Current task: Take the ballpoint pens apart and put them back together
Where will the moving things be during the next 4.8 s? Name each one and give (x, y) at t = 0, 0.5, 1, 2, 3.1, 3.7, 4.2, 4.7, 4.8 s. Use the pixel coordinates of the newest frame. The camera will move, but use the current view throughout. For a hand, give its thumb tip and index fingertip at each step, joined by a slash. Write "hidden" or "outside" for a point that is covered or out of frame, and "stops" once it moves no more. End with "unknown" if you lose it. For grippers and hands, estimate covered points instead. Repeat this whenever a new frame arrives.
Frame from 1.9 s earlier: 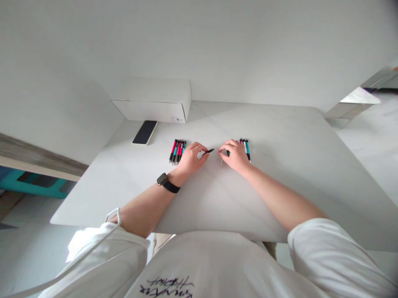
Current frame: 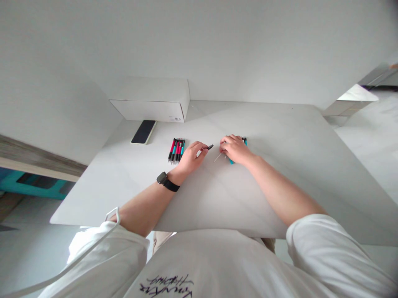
black pen grip section: (209, 147) (205, 144) (207, 148) (212, 152) (211, 169) stops
teal pen barrel: (231, 161) (231, 161) (231, 161) (231, 161) (227, 152) (213, 154) (209, 145) stops
thin white ink refill: (220, 156) (222, 136) (226, 139) (223, 149) (223, 170) stops
left hand: (207, 150)/(209, 150) (203, 147)/(205, 147) (206, 150)/(207, 150) (211, 155)/(212, 154) (212, 162)/(213, 159) (209, 156)/(211, 153) (206, 149)/(207, 146) stops
right hand: (223, 151)/(220, 153) (228, 139)/(227, 139) (230, 138)/(230, 136) (217, 151)/(219, 151) (231, 156)/(232, 154) (218, 153)/(215, 153) (227, 158)/(224, 158) (222, 149)/(221, 147) (223, 148)/(224, 144)

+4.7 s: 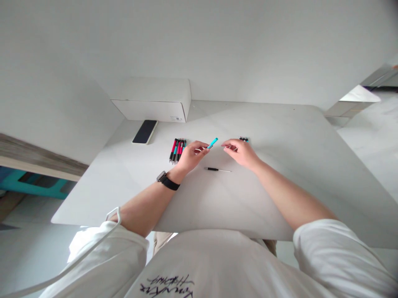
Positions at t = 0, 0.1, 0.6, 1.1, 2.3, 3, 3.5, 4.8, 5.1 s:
black pen grip section: (213, 169) (213, 169) (213, 169) (213, 169) (213, 169) (207, 146) (208, 148) (211, 152) (211, 151)
teal pen barrel: (212, 145) (214, 145) (217, 146) (217, 148) (232, 137) (231, 142) (226, 147) (221, 153) (221, 152)
thin white ink refill: (225, 171) (225, 171) (225, 171) (225, 171) (224, 170) (218, 142) (216, 147) hidden hidden
left hand: (210, 150)/(210, 147) (210, 151)/(210, 148) (209, 152)/(211, 149) (210, 153)/(212, 151) (211, 171)/(211, 167) (204, 147)/(205, 147) (206, 149)/(207, 149) (208, 153)/(209, 153) (209, 153)/(209, 148)
right hand: (224, 150)/(223, 147) (224, 148)/(225, 144) (228, 141)/(228, 140) (225, 145)/(226, 144) (234, 137)/(235, 137) (231, 145)/(228, 142) (229, 148)/(225, 146) (223, 154)/(220, 153) (223, 153)/(220, 152)

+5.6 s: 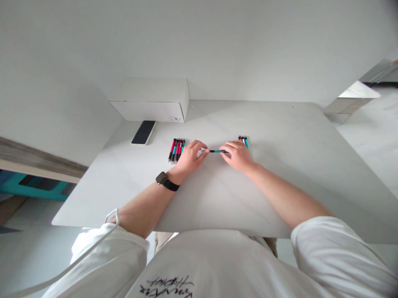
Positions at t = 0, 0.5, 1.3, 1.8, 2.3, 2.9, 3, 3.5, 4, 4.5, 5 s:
black pen grip section: (210, 151) (210, 152) (210, 153) (210, 152) (209, 154) (213, 153) (216, 154) (228, 151) (229, 151) (237, 145) (256, 139)
teal pen barrel: (220, 151) (220, 152) (220, 153) (220, 152) (219, 153) (224, 145) (225, 144) (235, 138) (235, 138) (244, 131) (259, 126)
left hand: (208, 152)/(208, 150) (207, 152)/(208, 153) (208, 153)/(209, 153) (209, 153)/(209, 152) (209, 156)/(210, 155) (215, 157)/(213, 156) (215, 158)/(215, 156) (210, 152)/(214, 151) (210, 153)/(215, 155) stops
right hand: (222, 153)/(219, 152) (221, 153)/(219, 153) (221, 154)/(218, 153) (222, 153)/(219, 153) (221, 154)/(218, 152) (224, 144)/(223, 142) (226, 143)/(224, 138) (235, 136)/(236, 126) (235, 135)/(238, 126) (244, 128)/(246, 119) (257, 124)/(260, 115)

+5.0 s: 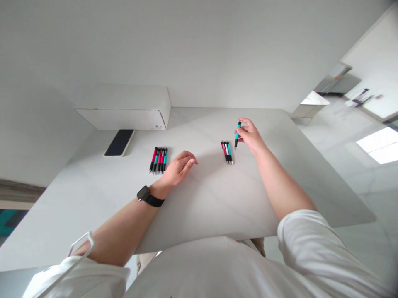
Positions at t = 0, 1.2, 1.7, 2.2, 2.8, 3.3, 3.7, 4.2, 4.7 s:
black pen grip section: (236, 143) (236, 159) (236, 159) (236, 159) (236, 159) hidden hidden hidden hidden
teal pen barrel: (238, 132) (234, 149) stops
teal and black ballpoint pen: (165, 160) (165, 160) (165, 160) (166, 151) (172, 158) (196, 164) (197, 158) stops
black pen grip with refill: hidden hidden hidden hidden hidden (189, 167) (189, 160) stops
left hand: (194, 162)/(200, 164) (194, 162)/(198, 164) (193, 161)/(198, 163) (167, 154)/(167, 145) (173, 161)/(169, 160) (194, 166)/(195, 158) (192, 161)/(191, 159) stops
right hand: (236, 130)/(238, 121) (232, 150)/(230, 143) (232, 150)/(231, 146) (232, 147)/(230, 142) (221, 144)/(218, 141) (205, 162)/(204, 162) (207, 158)/(205, 158) stops

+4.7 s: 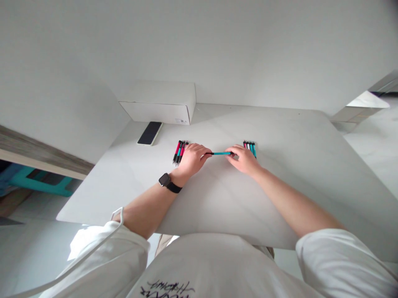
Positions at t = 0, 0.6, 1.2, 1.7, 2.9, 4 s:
teal and black ballpoint pen: (220, 153) (221, 157) (220, 158) (221, 157) (221, 156) (234, 154)
right hand: (227, 157)/(225, 154) (224, 159)/(223, 158) (225, 158)/(224, 159) (225, 160)/(223, 157) (225, 160)/(224, 159) (236, 151)/(237, 147)

